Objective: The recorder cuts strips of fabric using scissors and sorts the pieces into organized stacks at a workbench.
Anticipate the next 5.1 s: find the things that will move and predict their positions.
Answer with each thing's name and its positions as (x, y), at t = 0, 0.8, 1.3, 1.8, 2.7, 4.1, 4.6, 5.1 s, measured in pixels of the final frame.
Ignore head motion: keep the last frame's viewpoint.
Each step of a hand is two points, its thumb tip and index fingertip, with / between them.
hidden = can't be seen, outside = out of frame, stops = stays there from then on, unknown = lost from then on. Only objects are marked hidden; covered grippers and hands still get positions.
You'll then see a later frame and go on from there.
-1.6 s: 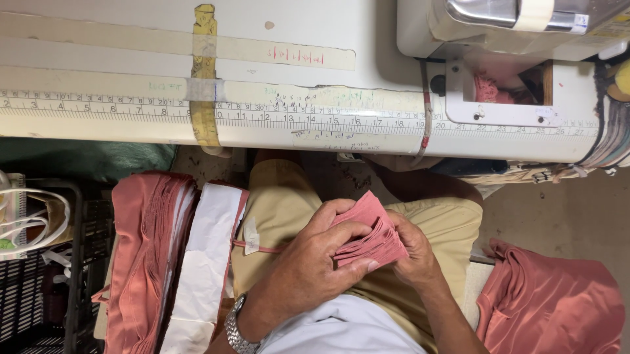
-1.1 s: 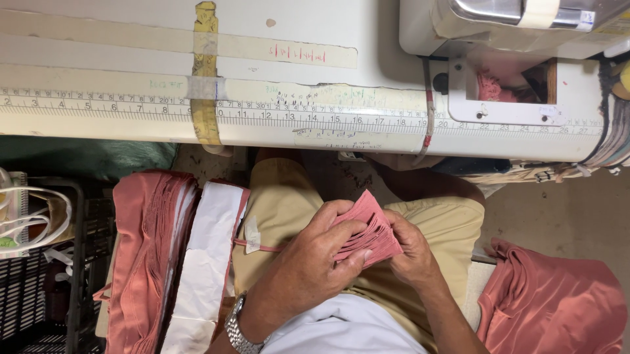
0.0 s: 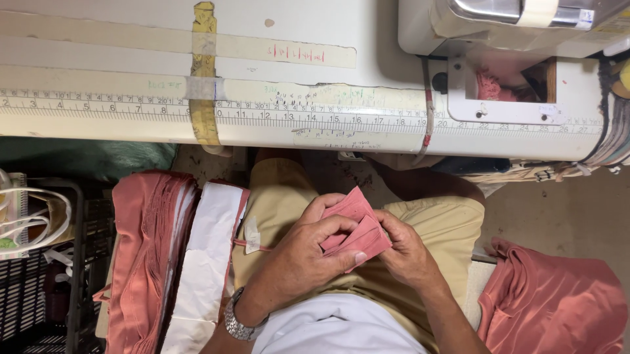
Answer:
stack of long pink fabric strips: (356, 228) (354, 222) (354, 223) (353, 222) (354, 219) (372, 229) (378, 239) (377, 240)
left hand: (358, 258)/(358, 234) (357, 248)/(353, 224) (353, 240)/(355, 225) (354, 239)/(357, 223) (355, 241)/(353, 223) (370, 262)/(366, 238) (367, 263)/(373, 245) (358, 263)/(380, 239)
right hand: (370, 243)/(360, 218) (364, 238)/(357, 219) (358, 236)/(355, 218) (358, 232)/(356, 217) (358, 235)/(354, 219) (381, 245)/(376, 220) (396, 253)/(392, 228) (398, 259)/(393, 241)

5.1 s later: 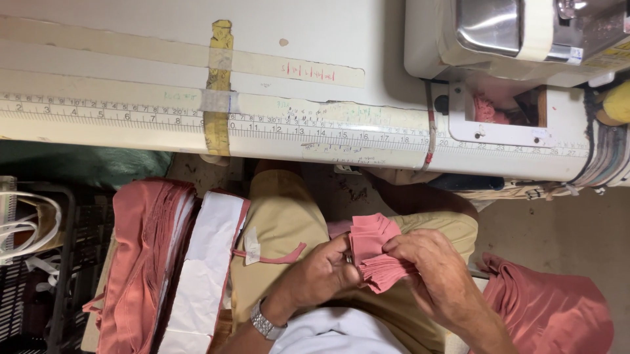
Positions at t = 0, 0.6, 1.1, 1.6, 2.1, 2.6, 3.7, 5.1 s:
stack of long pink fabric strips: (376, 252) (382, 254) (378, 253) (374, 251) (383, 251) (388, 265) (383, 267) (517, 225)
left hand: (359, 274)/(378, 250) (354, 262)/(375, 250) (359, 258)/(368, 255) (354, 232)/(369, 238) (376, 271)/(379, 236) (370, 279)/(387, 245) (361, 278)/(385, 251) unknown
right hand: (396, 270)/(392, 252) (400, 271)/(394, 241) (395, 269)/(391, 242) (397, 274)/(392, 252) (397, 263)/(394, 239) (406, 279)/(403, 246) (398, 271)/(392, 233) (442, 208)/(451, 152)

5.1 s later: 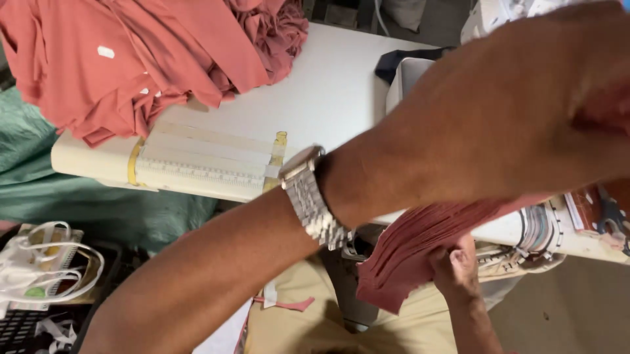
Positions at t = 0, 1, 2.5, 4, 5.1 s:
stack of long pink fabric strips: (443, 228) (295, 164) (291, 151) (259, 150) (266, 156)
left hand: (595, 113)/(593, 45) (184, 112)/(166, 108) (174, 130)/(158, 126) (336, 161)/(342, 152) (323, 168)/(330, 158)
right hand: (424, 256)/(428, 224) (406, 178)/(417, 185) (367, 191)/(359, 166) (367, 190)/(360, 165) outside

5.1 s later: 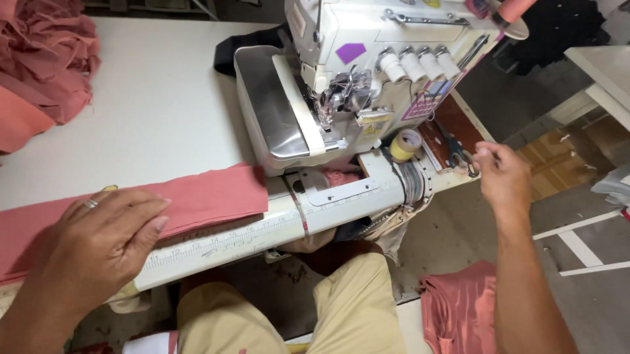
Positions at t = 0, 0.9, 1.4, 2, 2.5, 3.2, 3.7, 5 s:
black-handled scissors: (453, 148) (381, 288) (198, 314) (194, 315) (176, 293) (190, 261) (180, 258) (159, 243)
left hand: (156, 224)/(160, 207) (179, 225)/(180, 209) (171, 225)/(174, 208) (179, 224)/(173, 227) (182, 228)/(176, 225) (179, 233)/(176, 230) (183, 239)/(183, 233) (174, 241)/(176, 236)
right hand: (484, 154)/(479, 148) (382, 305)/(364, 312) (262, 332)/(242, 307) (254, 353)/(242, 312) (232, 327)/(227, 295) (218, 294)/(222, 283) (209, 285)/(210, 280) (208, 241)/(211, 263)

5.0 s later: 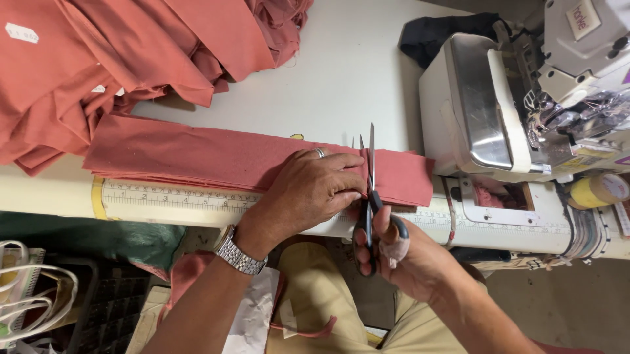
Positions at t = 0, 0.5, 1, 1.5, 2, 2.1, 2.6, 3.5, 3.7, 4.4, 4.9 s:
stack of long pink fabric strips: (254, 162) (254, 162) (254, 162) (277, 158) (242, 156) stops
black-handled scissors: (372, 197) (371, 192) (376, 192) (396, 207) (387, 278) (379, 286) (376, 271) (375, 253) (372, 228) (371, 221) (378, 211)
left hand: (354, 196)/(359, 192) (353, 194)/(355, 190) (354, 195)/(356, 191) (285, 138)/(282, 119) (352, 192)/(352, 189) (355, 190)/(355, 188) (357, 187)/(357, 186) (355, 189)/(360, 183) (358, 188)/(362, 180) (360, 189)/(361, 184) (359, 192)/(364, 186)
right hand: (382, 208)/(361, 227) (384, 195)/(363, 221) (385, 209)/(357, 218) (399, 234)/(377, 229) (392, 341)/(373, 292) (386, 345)/(367, 301) (388, 322)/(362, 290) (380, 296)/(358, 268) (372, 262)/(354, 250) (365, 253)/(355, 245) (384, 233)/(361, 236)

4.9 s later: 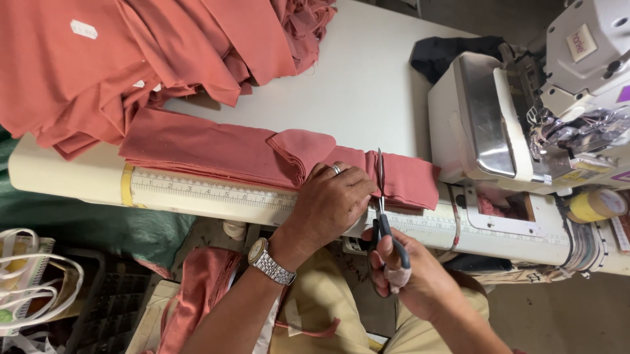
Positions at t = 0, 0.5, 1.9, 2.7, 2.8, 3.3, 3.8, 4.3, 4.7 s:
black-handled scissors: (382, 214) (387, 204) (383, 195) (413, 179) (430, 179) (436, 232) (372, 253) (447, 256) (521, 251)
bunch of short pink fabric offcuts: (409, 182) (409, 182) (409, 182) (396, 177) (395, 179) (392, 180) (397, 185) (460, 200) (528, 206)
left hand: (365, 196)/(371, 190) (362, 190)/(368, 191) (369, 203)/(368, 201) (365, 200)/(370, 195) (365, 200)/(370, 195) (260, 148)/(241, 117) (347, 195)/(354, 176) (353, 204)/(359, 184) (355, 197)/(361, 183)
right hand: (388, 235)/(365, 239) (397, 220)/(384, 230) (382, 191)/(383, 228) (421, 199)/(397, 197) (429, 197)/(406, 201) (433, 271)/(420, 240) (404, 282)/(356, 271) (454, 287)/(423, 260) (575, 277)/(487, 249)

